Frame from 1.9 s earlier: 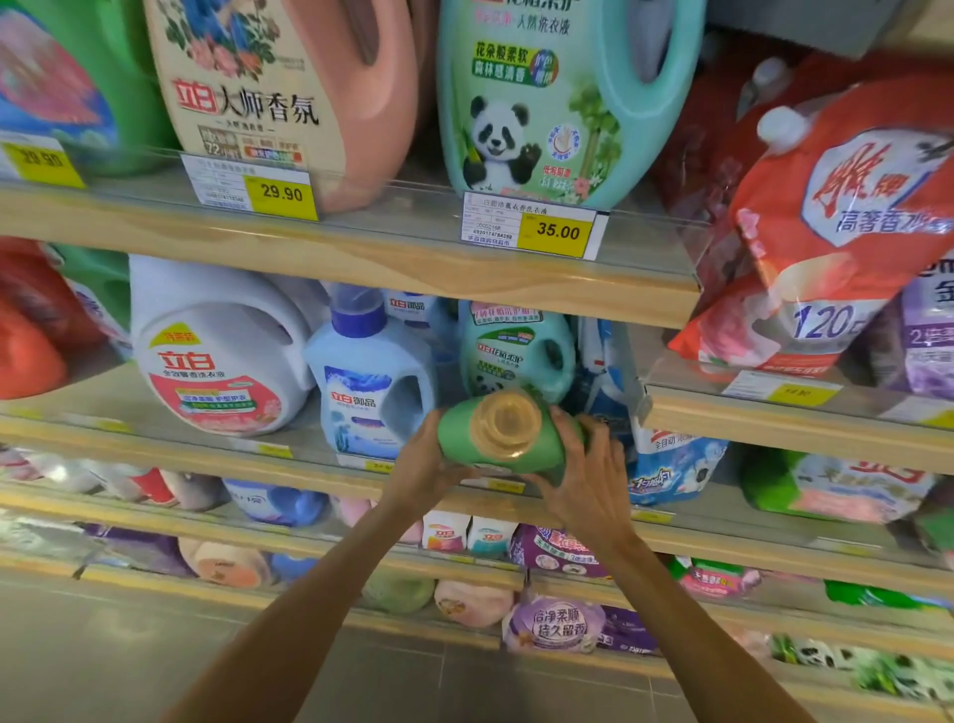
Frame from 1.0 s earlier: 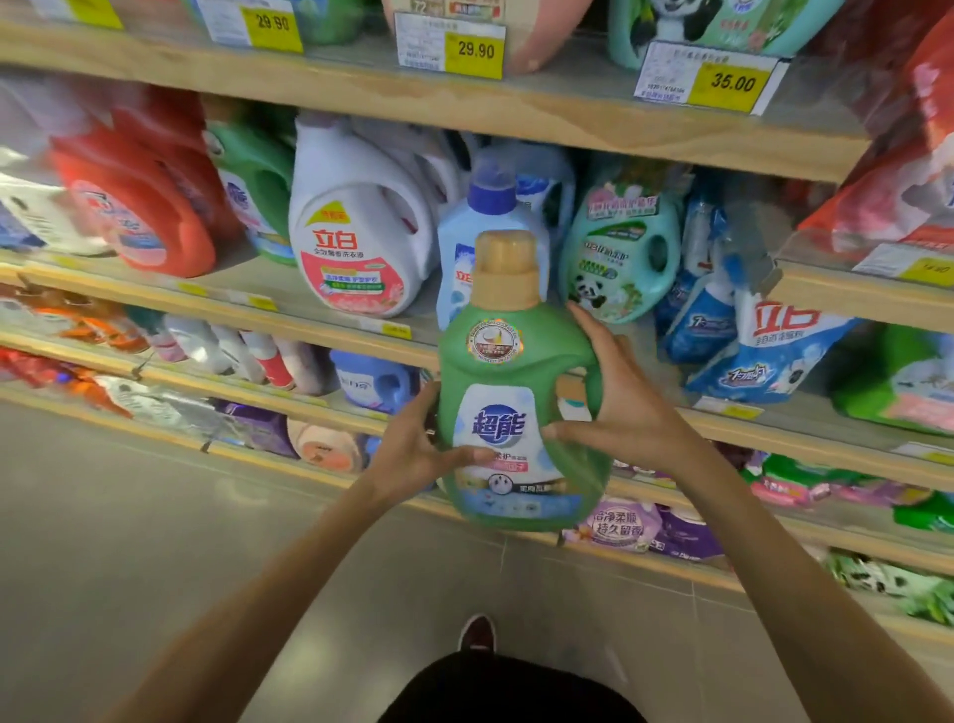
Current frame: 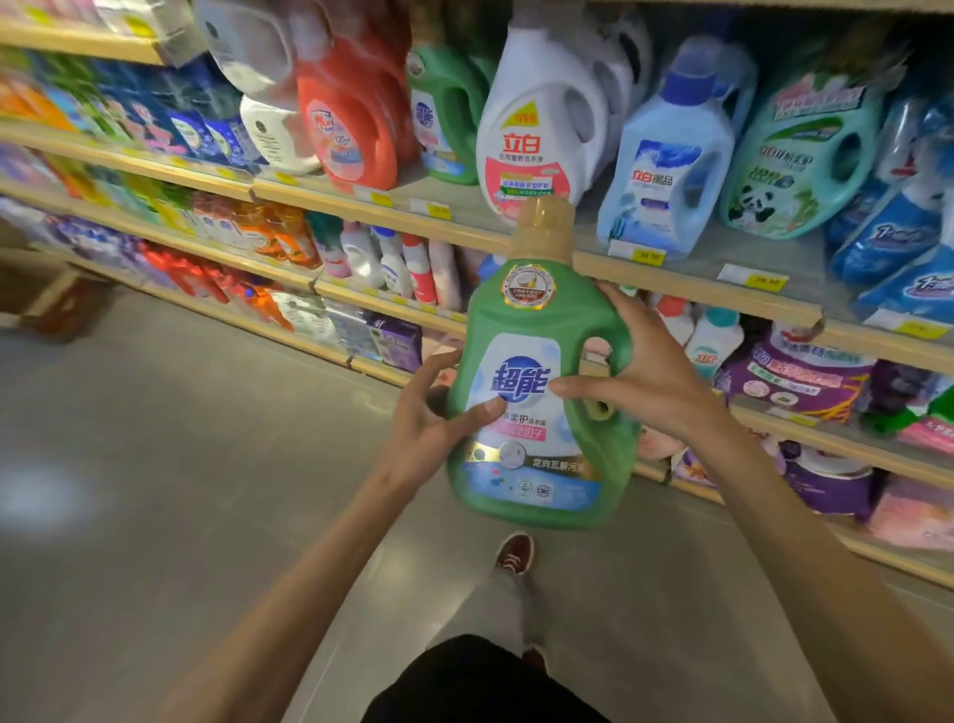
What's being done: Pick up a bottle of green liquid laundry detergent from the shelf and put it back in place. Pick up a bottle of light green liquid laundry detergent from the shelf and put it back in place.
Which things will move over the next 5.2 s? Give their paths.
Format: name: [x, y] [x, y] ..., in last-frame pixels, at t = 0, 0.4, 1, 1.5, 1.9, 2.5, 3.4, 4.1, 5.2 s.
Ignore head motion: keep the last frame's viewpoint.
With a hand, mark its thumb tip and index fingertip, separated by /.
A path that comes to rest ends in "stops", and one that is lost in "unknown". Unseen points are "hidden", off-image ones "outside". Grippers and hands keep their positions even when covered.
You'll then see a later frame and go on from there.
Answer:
green detergent bottle with gold cap: [541, 380] [432, 346] [320, 299] [353, 220] [388, 143] [418, 114] [418, 131] [421, 134] [425, 135]
left hand: [496, 411]/[474, 368] [393, 371]/[375, 330] [283, 306]/[285, 277] [323, 224]/[320, 200] [358, 143]/[355, 130] [397, 127]/[386, 103] [401, 154]/[392, 123] [401, 166]/[395, 130] [319, 246]/[330, 226]
right hand: [545, 386]/[584, 282] [420, 349]/[457, 254] [308, 287]/[333, 219] [351, 214]/[386, 159] [381, 137]/[421, 83] [408, 107]/[439, 37] [420, 150]/[446, 84] [427, 151]/[444, 82] [377, 266]/[410, 226]

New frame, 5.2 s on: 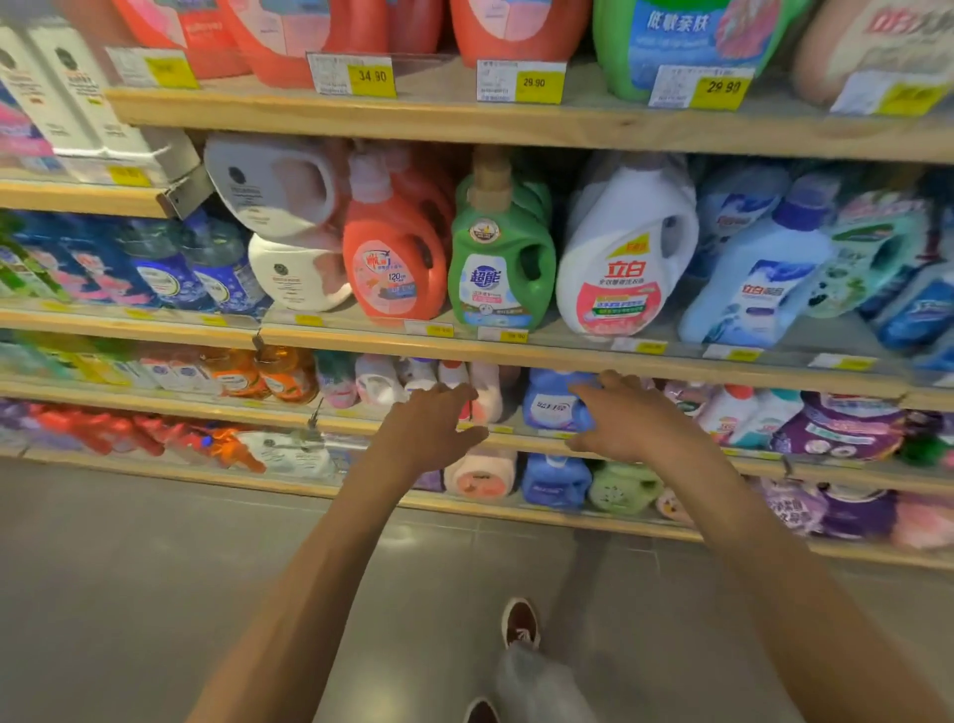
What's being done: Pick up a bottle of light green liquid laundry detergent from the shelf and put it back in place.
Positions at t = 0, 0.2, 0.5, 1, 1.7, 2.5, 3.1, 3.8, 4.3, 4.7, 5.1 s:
left hand: [484, 430]/[473, 397] [493, 441]/[480, 400] [582, 462]/[564, 414] outside/[916, 489] outside outside outside outside outside outside outside
right hand: [565, 442]/[572, 382] [580, 459]/[588, 395] [686, 501]/[689, 419] outside outside outside outside outside outside outside outside

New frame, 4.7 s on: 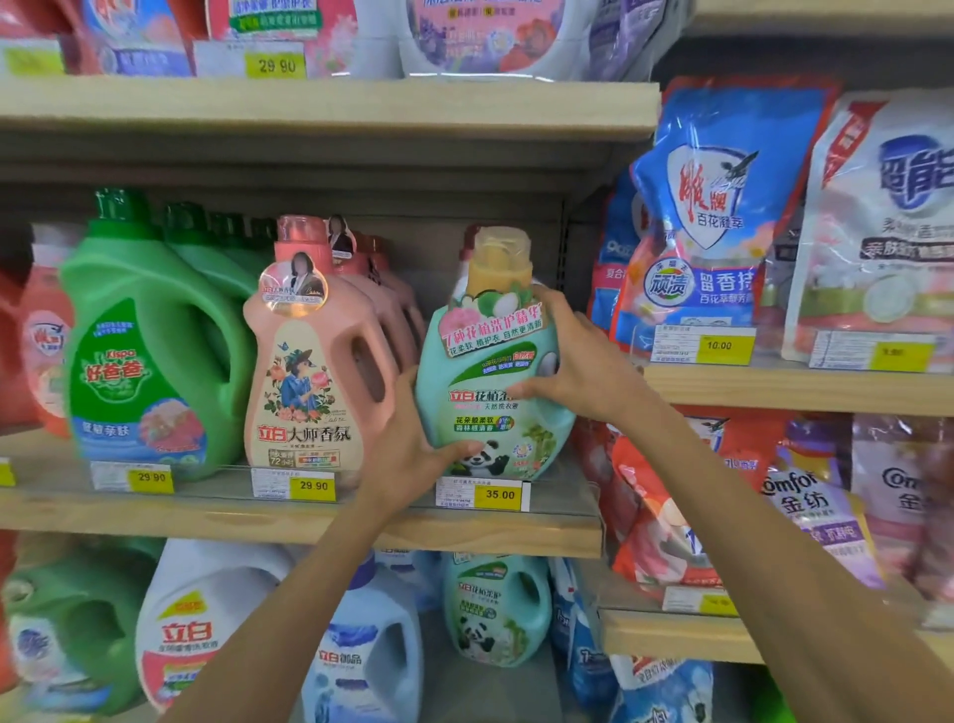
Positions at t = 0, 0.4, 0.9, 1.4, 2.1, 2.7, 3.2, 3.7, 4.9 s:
light green panda detergent bottle: [495, 380] [473, 346] [425, 463] outside outside outside outside [493, 709] [495, 650]
left hand: [487, 440]/[427, 368] [470, 426]/[393, 339] [367, 519]/[331, 432] outside outside outside outside outside/[429, 681] [464, 700]/[443, 629]
right hand: [504, 397]/[526, 293] [493, 373]/[510, 235] [443, 454]/[468, 338] outside/[410, 635] outside outside outside/[504, 692] [500, 675]/[522, 602] [507, 671]/[524, 594]

